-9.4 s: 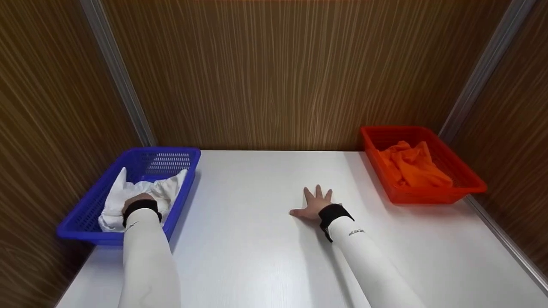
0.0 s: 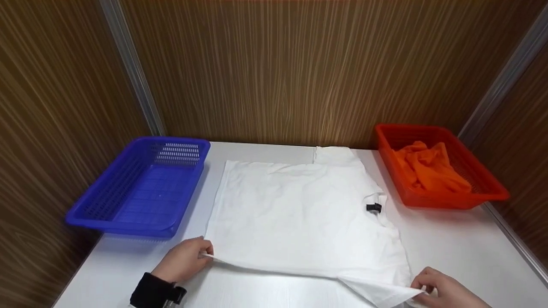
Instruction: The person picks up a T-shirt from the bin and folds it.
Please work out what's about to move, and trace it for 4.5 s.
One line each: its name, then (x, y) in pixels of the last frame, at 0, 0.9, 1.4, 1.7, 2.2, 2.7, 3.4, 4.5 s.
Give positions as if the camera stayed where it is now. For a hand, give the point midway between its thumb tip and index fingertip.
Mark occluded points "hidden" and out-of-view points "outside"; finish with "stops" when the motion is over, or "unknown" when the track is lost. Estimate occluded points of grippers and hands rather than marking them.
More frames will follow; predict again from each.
white T-shirt: hidden (307, 203) (299, 198) stops

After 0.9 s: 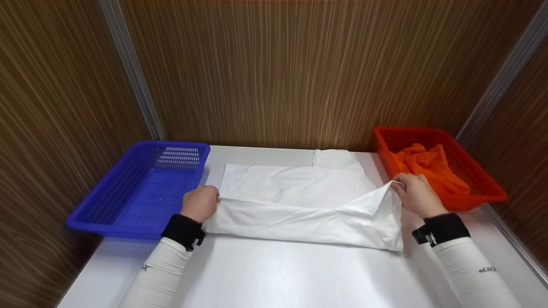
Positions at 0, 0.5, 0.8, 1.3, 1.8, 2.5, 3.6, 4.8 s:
white T-shirt: (307, 205) (298, 201) (296, 201) (298, 201) (300, 201) (299, 201) (299, 204) (305, 222)
left hand: (223, 198) (231, 201) (224, 206) (219, 209) (217, 224) (213, 224) (231, 207) (229, 212)
right hand: (394, 184) (367, 194) (361, 210) (377, 185) (401, 233) (400, 240) (366, 217) (376, 207)

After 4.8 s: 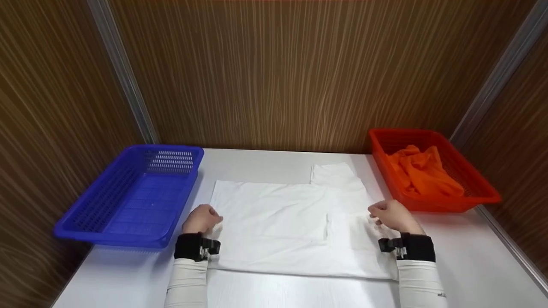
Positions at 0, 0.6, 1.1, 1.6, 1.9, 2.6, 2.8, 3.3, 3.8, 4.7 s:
left hand: (224, 217) (218, 186) (226, 172) (221, 184) (218, 206) (220, 214) (221, 215) (220, 215) (220, 213) (243, 217)
right hand: (372, 209) (365, 180) (365, 174) (383, 191) (377, 203) unknown

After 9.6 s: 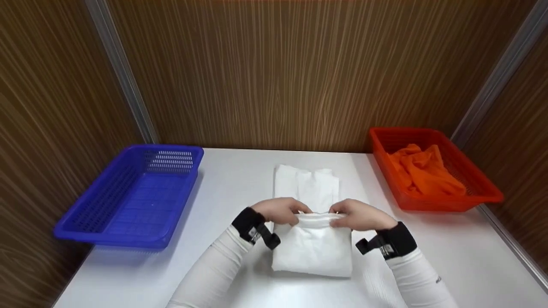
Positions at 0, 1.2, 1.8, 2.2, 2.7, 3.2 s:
left hand: (308, 220) (280, 209) (280, 218) (280, 217) (307, 257) unknown
right hand: (335, 222) (343, 219) (343, 222) (345, 220) (316, 253) unknown

